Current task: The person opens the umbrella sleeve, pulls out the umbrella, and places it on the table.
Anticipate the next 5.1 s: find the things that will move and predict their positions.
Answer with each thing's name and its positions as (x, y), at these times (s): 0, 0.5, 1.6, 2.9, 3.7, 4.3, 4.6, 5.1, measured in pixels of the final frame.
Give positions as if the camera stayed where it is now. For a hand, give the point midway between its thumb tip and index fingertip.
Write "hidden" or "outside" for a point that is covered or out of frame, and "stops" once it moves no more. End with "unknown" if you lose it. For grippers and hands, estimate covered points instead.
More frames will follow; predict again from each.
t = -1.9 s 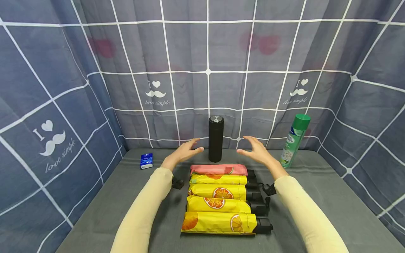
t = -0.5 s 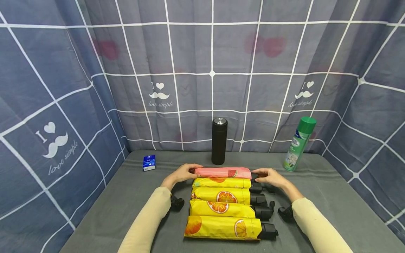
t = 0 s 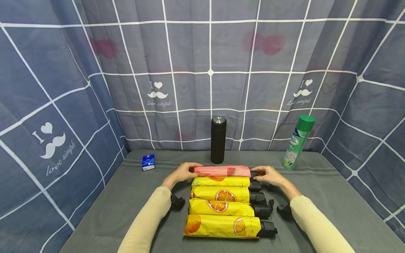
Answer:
pink watermelon umbrella sleeve: (221, 171) (222, 163) (222, 162) (210, 164) (207, 160) (204, 160) (200, 160) (196, 167)
black and pink folded umbrella: (254, 174) (256, 164) (262, 160) (259, 162) (264, 161) (265, 162) (266, 162) (265, 168)
left hand: (199, 173) (198, 162) (197, 160) (182, 163) (178, 160) (176, 160) (174, 161) (170, 165)
right hand: (253, 176) (254, 164) (261, 159) (276, 162) (288, 163) (294, 165) (297, 166) (296, 170)

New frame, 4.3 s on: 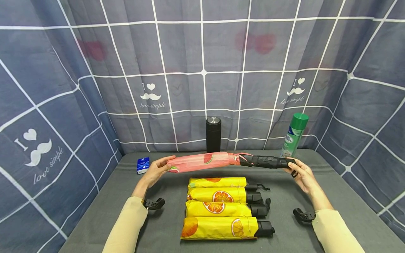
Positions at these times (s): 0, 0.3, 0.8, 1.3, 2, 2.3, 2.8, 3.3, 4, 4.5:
pink watermelon umbrella sleeve: (199, 162) (196, 162) (192, 168) (190, 168) (186, 168) stops
black and pink folded umbrella: (261, 161) (262, 161) (261, 167) (259, 171) stops
left hand: (171, 162) (169, 163) (165, 167) (164, 168) (165, 166) (182, 173) (195, 182) (196, 185) (198, 182) (193, 176)
right hand: (290, 163) (293, 164) (292, 168) (288, 170) (287, 173) stops

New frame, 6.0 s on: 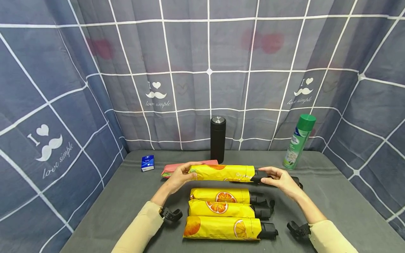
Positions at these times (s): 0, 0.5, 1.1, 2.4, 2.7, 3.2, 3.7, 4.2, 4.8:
yellow orange-print umbrella sleeve: (222, 173) (222, 171) (222, 170) (209, 171) (202, 169) (197, 177) (190, 181) stops
black and yellow folded umbrella: (261, 176) (261, 175) (262, 172) (263, 172) (265, 172) (274, 172) (270, 179) (268, 184) (267, 187)
left hand: (197, 171) (198, 169) (197, 168) (182, 170) (176, 169) (171, 172) (165, 180) stops
right hand: (260, 176) (259, 175) (262, 172) (282, 172) (295, 174) (310, 177) (305, 180) (301, 185) (297, 190)

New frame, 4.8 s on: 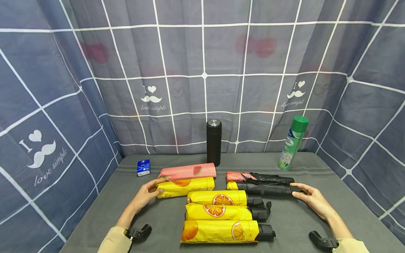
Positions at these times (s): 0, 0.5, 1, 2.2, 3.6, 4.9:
yellow orange-print umbrella sleeve: (217, 198) (217, 198) (217, 198) (218, 198) (220, 186) (196, 185)
black and yellow folded umbrella: (254, 202) (254, 202) (254, 202) (254, 201) (261, 186) (258, 182)
left hand: (161, 187) (160, 182) (182, 192) (201, 198) (199, 184) (175, 184)
right hand: (293, 190) (294, 190) (293, 189) (296, 180) (256, 186) (282, 184)

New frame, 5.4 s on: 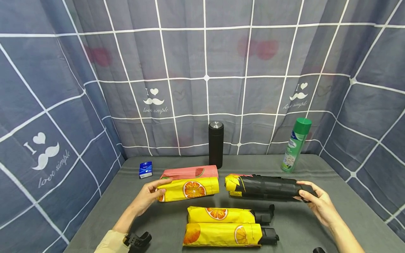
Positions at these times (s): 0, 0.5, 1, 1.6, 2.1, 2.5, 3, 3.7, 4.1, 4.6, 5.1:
yellow orange-print umbrella sleeve: (189, 188) (187, 197) (186, 199) (183, 197) stops
black and yellow folded umbrella: (268, 187) (270, 194) (269, 200) stops
yellow orange-print umbrella sleeve: (221, 215) (221, 215) (221, 215) (221, 215) (221, 215) (222, 216) (221, 215) (222, 215) (222, 213) (221, 209) (220, 200)
black and yellow folded umbrella: (263, 217) (263, 217) (263, 217) (263, 217) (263, 217) (263, 218) (263, 218) (264, 218) (264, 219) (264, 212) (265, 203)
left hand: (166, 187) (168, 192) (167, 194) (175, 194) (196, 216) (200, 219) (205, 218) (205, 217) (204, 212) (204, 208) (201, 200)
right hand: (300, 189) (300, 195) (298, 199) (297, 203) (296, 204) (296, 205) (297, 205) (299, 205) (299, 200) (270, 201) (264, 202)

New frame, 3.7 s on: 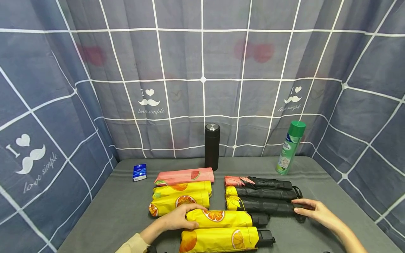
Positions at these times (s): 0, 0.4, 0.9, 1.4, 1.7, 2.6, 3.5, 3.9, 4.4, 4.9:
yellow orange-print umbrella sleeve: (219, 219) (219, 216) (218, 212) (217, 203) (218, 200) (215, 199) (206, 201) (191, 202) (184, 208) (180, 216)
black and yellow folded umbrella: (260, 220) (260, 221) (260, 214) (261, 205) (263, 200) (265, 196) (268, 199) (268, 200) (272, 207) (268, 214)
left hand: (202, 221) (201, 216) (200, 211) (198, 203) (198, 200) (193, 198) (181, 198) (166, 200) (159, 207) (156, 212)
right hand: (295, 206) (295, 202) (267, 203) (261, 204) (259, 200) (269, 195) (285, 198) (299, 200) (308, 206) (298, 210)

